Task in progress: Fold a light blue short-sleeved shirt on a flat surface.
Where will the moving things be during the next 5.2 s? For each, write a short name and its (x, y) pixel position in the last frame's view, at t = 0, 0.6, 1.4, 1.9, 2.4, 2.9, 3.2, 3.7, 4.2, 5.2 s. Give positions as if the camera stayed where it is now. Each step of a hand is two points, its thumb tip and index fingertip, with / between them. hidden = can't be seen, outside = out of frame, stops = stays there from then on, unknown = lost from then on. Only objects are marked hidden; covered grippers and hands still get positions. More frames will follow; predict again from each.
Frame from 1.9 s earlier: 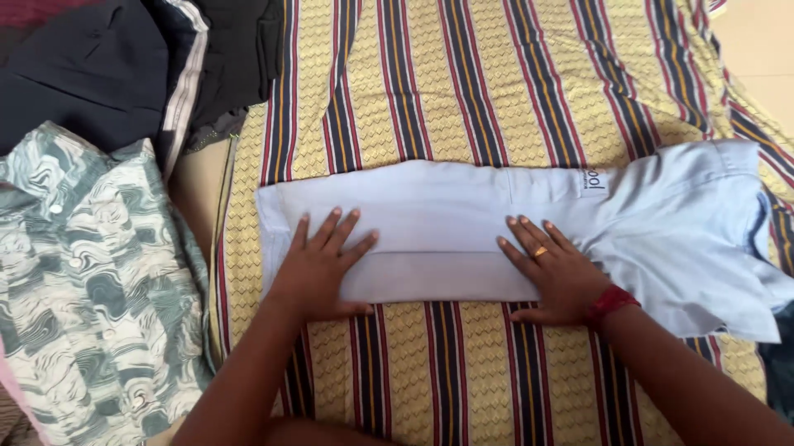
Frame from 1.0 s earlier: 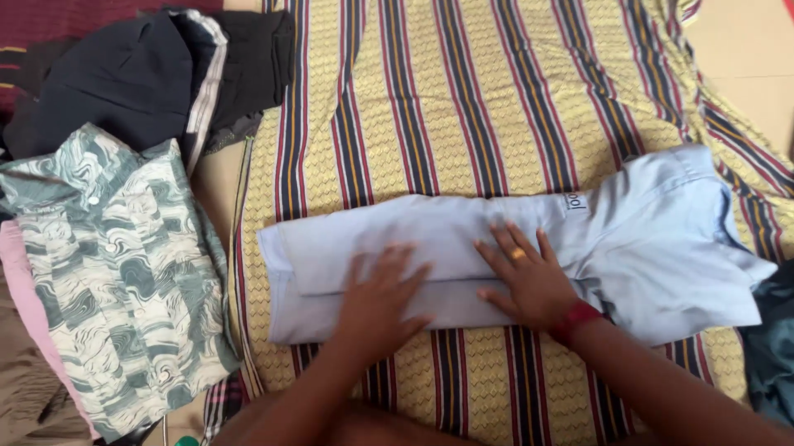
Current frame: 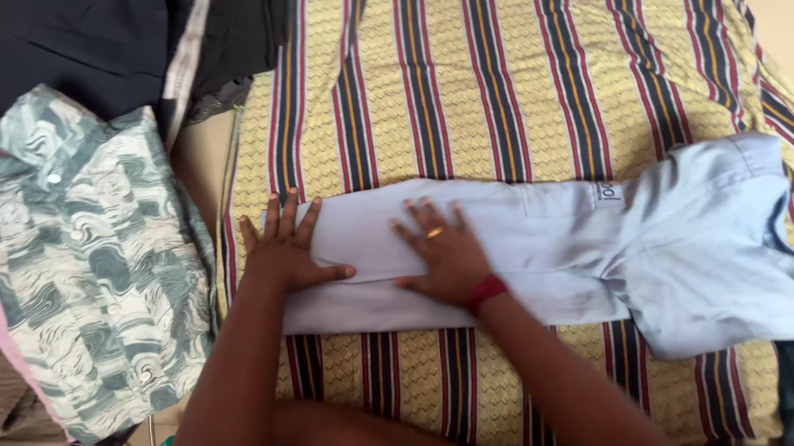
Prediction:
light blue short-sleeved shirt: (527, 254) (527, 254) (532, 266) (538, 259) (552, 262) (518, 257) stops
left hand: (350, 279)/(315, 202) (351, 278)/(314, 207) (353, 278)/(316, 207) (541, 345)/(553, 269) (638, 287)/(622, 286) (639, 302)/(605, 301) (607, 290)/(588, 286) (639, 289)/(616, 220) (424, 272)/(392, 205) (389, 241)/(353, 185)
right hand: (397, 280)/(401, 216) (720, 358)/(691, 287) (778, 387)/(747, 369) outside/(749, 369) (753, 213)/outside (748, 244)/(766, 221) (765, 270)/(764, 241) (633, 261)/(644, 205) (622, 253)/(636, 196) (513, 284)/(519, 220)

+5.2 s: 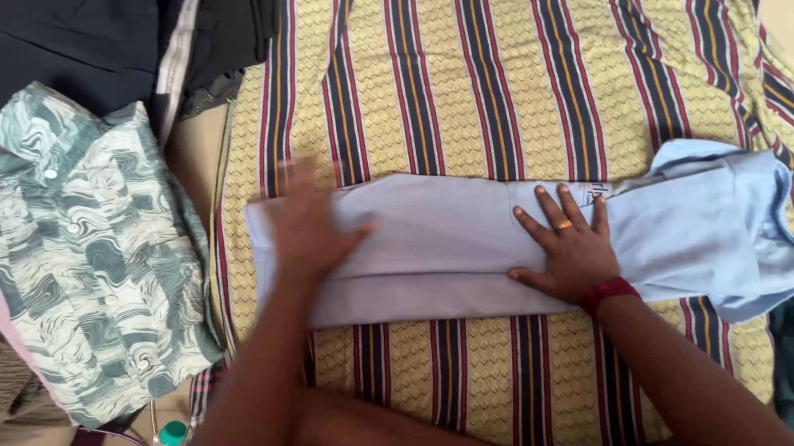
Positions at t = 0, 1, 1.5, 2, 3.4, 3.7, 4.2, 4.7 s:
light blue short-sleeved shirt: (515, 245) (515, 245) (515, 245) (515, 245) (383, 242) (347, 238) (487, 237) (494, 231)
left hand: (385, 231)/(349, 174) (335, 271)/(295, 201) (336, 271)/(296, 202) (468, 288)/(459, 225) (147, 207)/(130, 203) (106, 180)/(82, 164) (602, 340)/(567, 236) (442, 294)/(432, 204)
right hand: (509, 274)/(517, 210) (428, 290)/(439, 215) (482, 256)/(501, 196) (483, 261)/(497, 195) (376, 276)/(395, 213) (364, 278)/(375, 216) (589, 207)/(552, 205) (584, 219)/(609, 188)

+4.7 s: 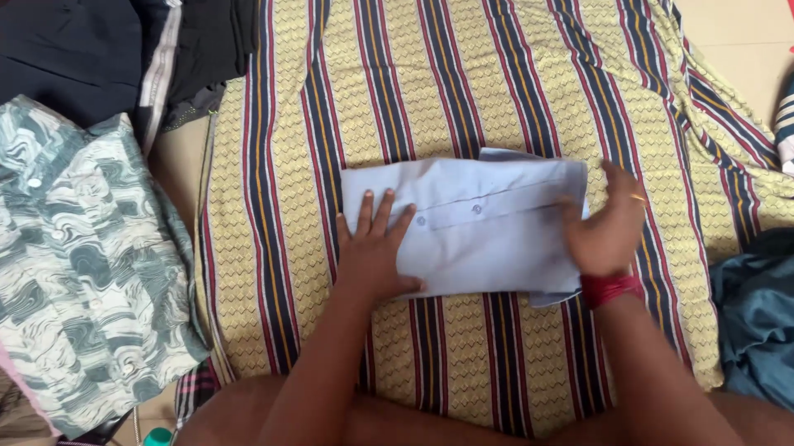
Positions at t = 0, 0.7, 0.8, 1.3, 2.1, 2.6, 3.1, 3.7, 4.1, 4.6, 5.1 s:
light blue short-sleeved shirt: (469, 227) (466, 236) (466, 236) (466, 236) (466, 236) (466, 236) (466, 236) (466, 236) (466, 236) (466, 236) (467, 197)
left hand: (425, 289)/(410, 204) (475, 292)/(453, 210) (511, 293)/(500, 215) (411, 294)/(399, 199) (377, 310)/(392, 199) (380, 311)/(394, 201) (498, 296)/(478, 201) (429, 282)/(412, 204) (505, 281)/(486, 206) (407, 261)/(378, 203) (410, 156)/(402, 126)
right hand: (550, 211)/(570, 181) (471, 272)/(481, 201) (476, 273)/(484, 204) (468, 274)/(478, 203) (438, 275)/(439, 199) (489, 272)/(506, 181) (499, 270)/(517, 184) (500, 274)/(514, 184) (497, 268)/(515, 183) (495, 268)/(511, 186) (497, 169)/(499, 149)

